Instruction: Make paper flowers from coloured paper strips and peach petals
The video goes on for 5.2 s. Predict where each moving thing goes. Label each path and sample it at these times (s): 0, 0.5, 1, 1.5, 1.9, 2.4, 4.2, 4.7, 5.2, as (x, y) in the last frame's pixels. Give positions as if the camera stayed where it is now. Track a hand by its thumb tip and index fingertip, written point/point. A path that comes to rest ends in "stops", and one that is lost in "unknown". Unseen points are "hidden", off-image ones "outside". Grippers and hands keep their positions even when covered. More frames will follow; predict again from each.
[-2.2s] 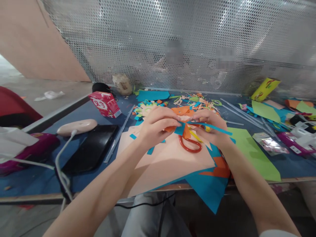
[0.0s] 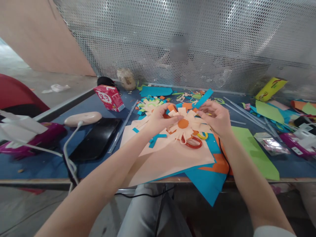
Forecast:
peach and orange paper flower with blue strip: (183, 122) (185, 114) (183, 115) (175, 107) (175, 106) (174, 105) (145, 88) (148, 88) (148, 89)
red and yellow handled scissors: (194, 139) (194, 139) (194, 139) (194, 139) (194, 139) (194, 139) hidden (195, 122) (195, 122)
left hand: (184, 118)/(176, 114) (181, 115)/(180, 116) (180, 116)/(180, 119) (171, 106)/(168, 102) (169, 105)/(169, 104) (173, 113)/(176, 115) (147, 99)/(154, 96) (153, 101)/(160, 101) (153, 102)/(162, 100)
right hand: (195, 112)/(199, 109) (195, 117)/(196, 116) (198, 121)/(194, 118) (200, 112)/(200, 112) (201, 112)/(200, 113) (190, 120)/(189, 122) unknown

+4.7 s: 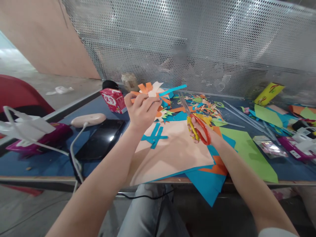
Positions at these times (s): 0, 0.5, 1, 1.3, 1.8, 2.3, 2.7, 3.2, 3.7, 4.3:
peach and orange paper flower with blue strip: (152, 92) (151, 93) (155, 96) (149, 96) (155, 97) (156, 98) (159, 98) (159, 98) (154, 97) (155, 98)
red and yellow handled scissors: (195, 124) (195, 124) (196, 123) (195, 125) (197, 125) (196, 125) (199, 125) (198, 125) (190, 136) (188, 139)
left hand: (156, 104)/(163, 104) (155, 105)/(164, 103) (159, 106)/(166, 106) (155, 103)/(161, 104) (161, 106)/(166, 107) (162, 106)/(165, 109) (164, 108)/(167, 111) (166, 109)/(168, 112) (159, 104)/(163, 106) (162, 105)/(166, 108)
right hand: (190, 120)/(188, 124) (188, 119)/(188, 126) (192, 116)/(187, 123) (189, 120)/(189, 125) (190, 117)/(189, 124) (190, 118)/(189, 124) (190, 116)/(189, 123) (195, 114)/(192, 127) (185, 135)/(193, 134) (185, 126)/(179, 121)

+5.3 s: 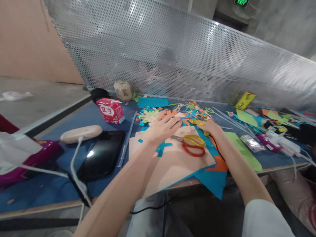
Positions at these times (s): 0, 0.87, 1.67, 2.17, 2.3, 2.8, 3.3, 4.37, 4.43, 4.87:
peach and orange paper flower with blue strip: (173, 116) (177, 114) (174, 112) (173, 112) (173, 112) (173, 113) (172, 112) (178, 118) (177, 118) (184, 123)
yellow hot glue gun: (201, 124) (215, 107) (201, 113) (201, 112) (201, 112) (200, 112) (200, 113) hidden hidden hidden
left hand: (177, 122)/(180, 123) (181, 125)/(184, 128) (177, 123)/(179, 126) (177, 123)/(179, 126) (178, 123)/(179, 125) (179, 122)/(179, 125) (177, 122)/(178, 125) (175, 116)/(168, 113) (175, 116)/(167, 114) (183, 121)/(174, 116)
right hand: (197, 127)/(204, 127) (211, 110)/(213, 114) (202, 123)/(205, 115) stops

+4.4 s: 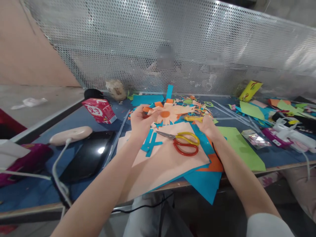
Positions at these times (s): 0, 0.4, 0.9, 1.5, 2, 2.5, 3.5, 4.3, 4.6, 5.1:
peach and orange paper flower with blue strip: (165, 114) (174, 120) (181, 122) (184, 127) (184, 128) (183, 128) (177, 127) stops
left hand: (161, 112)/(153, 110) (170, 117)/(161, 112) (171, 142)/(175, 123) (174, 144)/(173, 144) (179, 142)/(177, 143) (174, 137)/(180, 138) (163, 110)/(170, 108) (171, 118)/(170, 107) (171, 118)/(170, 110) (168, 112)/(168, 108)

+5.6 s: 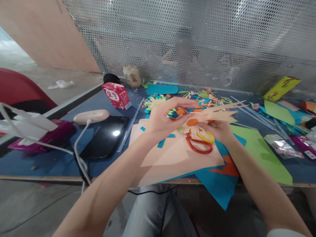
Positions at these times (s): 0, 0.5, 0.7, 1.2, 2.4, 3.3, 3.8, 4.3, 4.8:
peach and orange paper flower with blue strip: (193, 121) (200, 122) (200, 121) (199, 123) (201, 123) (195, 120) (192, 121) stops
left hand: (195, 116)/(196, 105) (192, 129)/(202, 109) (188, 129)/(201, 113) (188, 124)/(195, 123) (189, 125)/(199, 128) (192, 122)/(197, 103) (193, 115)/(192, 104) (191, 112)/(191, 102) (192, 112)/(190, 102)
right hand: (197, 123)/(197, 122) (209, 122)/(202, 120) (208, 123)/(204, 117) (207, 124)/(201, 123) (210, 123)/(204, 120) (197, 122)/(196, 120) (196, 123)/(195, 121) (194, 123)/(195, 123) (194, 124)/(194, 124)

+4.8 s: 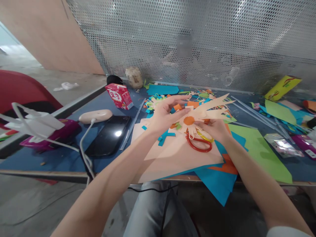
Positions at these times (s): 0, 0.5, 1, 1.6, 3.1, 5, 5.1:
peach and orange paper flower with blue strip: (189, 120) (189, 121) (199, 118) (201, 121) (192, 122) hidden (189, 122)
left hand: (191, 111)/(190, 101) (192, 112)/(190, 105) (191, 126)/(193, 119) (193, 131)/(197, 129) (192, 116)/(190, 102) (186, 105)/(183, 101) (186, 105)/(183, 99)
right hand: (193, 122)/(193, 123) (193, 123)/(193, 122) (208, 121)/(202, 119) (210, 121)/(204, 120) (198, 123)/(198, 123) unknown

